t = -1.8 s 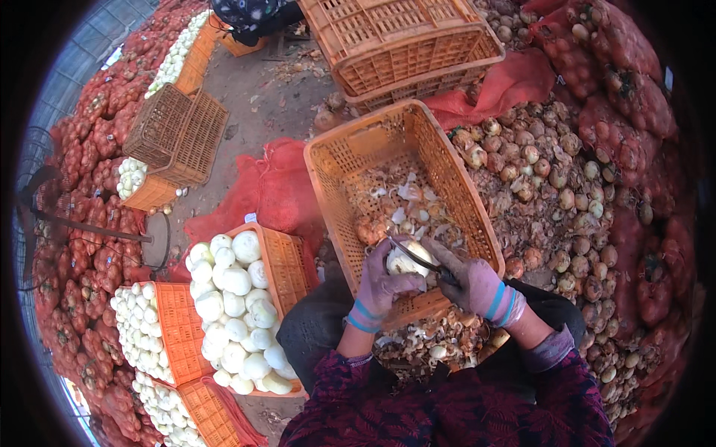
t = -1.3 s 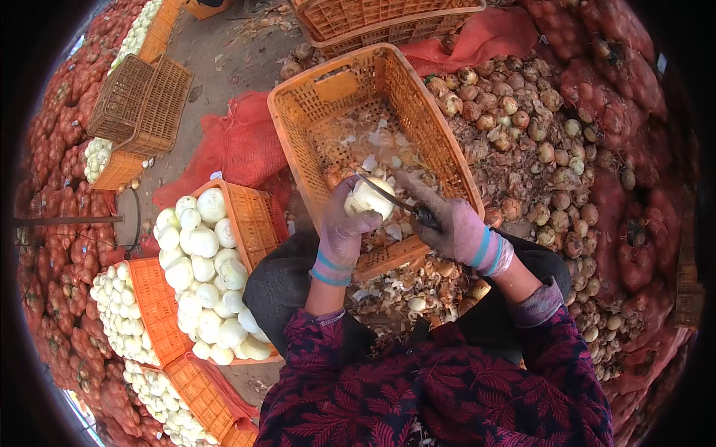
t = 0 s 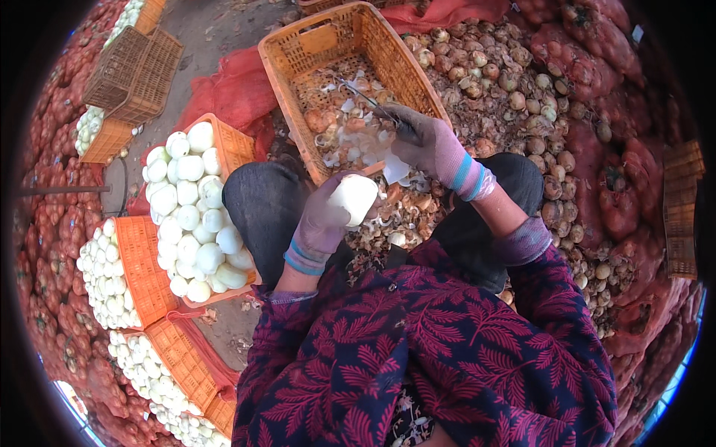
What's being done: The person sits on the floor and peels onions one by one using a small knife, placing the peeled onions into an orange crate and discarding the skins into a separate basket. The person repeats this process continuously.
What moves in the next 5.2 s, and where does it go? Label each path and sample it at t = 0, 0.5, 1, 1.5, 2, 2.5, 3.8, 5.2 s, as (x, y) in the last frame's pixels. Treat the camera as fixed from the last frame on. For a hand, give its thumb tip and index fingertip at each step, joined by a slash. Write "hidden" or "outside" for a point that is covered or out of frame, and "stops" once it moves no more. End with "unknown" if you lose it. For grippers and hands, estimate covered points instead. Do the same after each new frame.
white onion: (354, 199) (347, 209) (337, 209) (335, 221) (314, 212) (326, 212) (328, 218) (315, 220)
small black-handled knife: (378, 107) hidden hidden hidden (363, 108) hidden (371, 160) (375, 180)
left hand: (350, 201)/(365, 174) (348, 209)/(357, 180) (336, 215)/(344, 186) (337, 229)/(339, 196) (294, 206)/(322, 193) (322, 215)/(334, 194) (336, 237)/(331, 196) (327, 236)/(314, 201)
right hand: (391, 149)/(378, 112) (356, 193)/(346, 166) (353, 205)/(338, 177) (347, 203)/(335, 181) (366, 154)/(359, 122) (343, 203)/(338, 170) (387, 195)/(379, 161) (388, 212)/(381, 173)

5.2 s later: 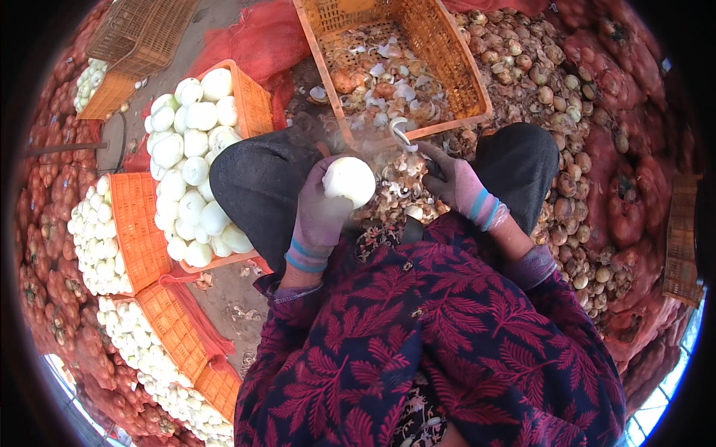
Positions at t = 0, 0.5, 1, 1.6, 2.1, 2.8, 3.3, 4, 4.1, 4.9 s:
white onion: (349, 182) (355, 185) (333, 195) (326, 206) (340, 201) (356, 211) (235, 244) (198, 234) stops
small black-handled knife: (412, 148) (404, 156) (395, 166) (375, 211) (382, 186) (382, 211) (408, 152) (414, 157) stops
left hand: (362, 200)/(349, 161) (374, 219)/(332, 153) (362, 217)/(318, 162) (349, 217)/(309, 178) (361, 229)/(343, 179) (382, 243)/(355, 185) (257, 257)/(221, 224) (213, 232)/(177, 242) (214, 234)/(177, 247) (210, 227)/(186, 236)
right hand: (422, 183)/(418, 142) (384, 178)/(360, 163) (411, 197)/(397, 157) (429, 229)/(391, 203) (412, 210)/(387, 162) (420, 227)/(384, 172) (429, 184)/(415, 150) (434, 178)/(420, 148) stops

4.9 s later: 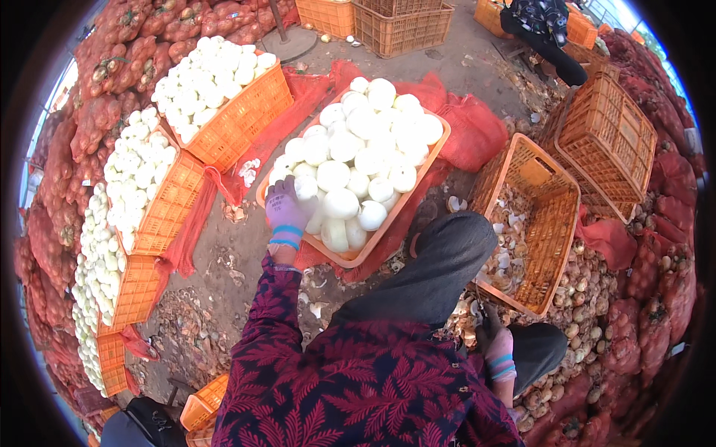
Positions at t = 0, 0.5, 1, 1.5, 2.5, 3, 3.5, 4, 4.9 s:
white onion: (304, 187) (298, 169) (298, 180) (296, 181) (303, 179) (310, 176) (441, 267) (450, 297) (301, 179)
small black-handled knife: (480, 307) (480, 310) (478, 311) (478, 310) (478, 307) (505, 312) (485, 276) (494, 293) (482, 297)
left hand: (315, 198)/(291, 179) (308, 183)/(286, 159) (281, 166)/(260, 160) (284, 167)/(277, 162) (309, 192)/(287, 163) (322, 189)/(312, 160) (431, 268)/(449, 242) (451, 328)/(458, 274) (292, 186)/(277, 158)
right hand: (480, 329)/(488, 305) (478, 326)/(485, 304) (476, 327)/(482, 304) (477, 327)/(483, 304) (478, 326)/(485, 304) (491, 322)/(502, 302) (479, 308)/(494, 271) (494, 321)/(507, 285) (480, 323)/(490, 293)

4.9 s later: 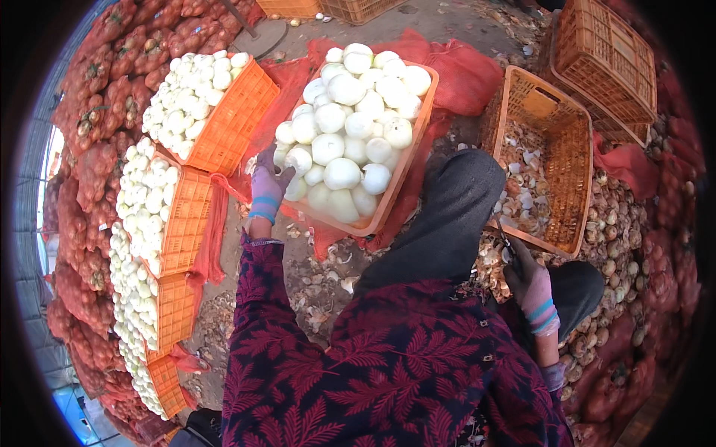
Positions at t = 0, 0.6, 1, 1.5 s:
small black-handled knife: (507, 242) (532, 255) (538, 257) (527, 209)
left hand: (292, 170)/(271, 147) (273, 158)/(265, 156) (263, 160)/(251, 156) (392, 203)/(404, 185)
right hand: (509, 271)/(514, 237) (524, 274)/(532, 247) (529, 272)/(539, 249) (532, 228)/(532, 216)

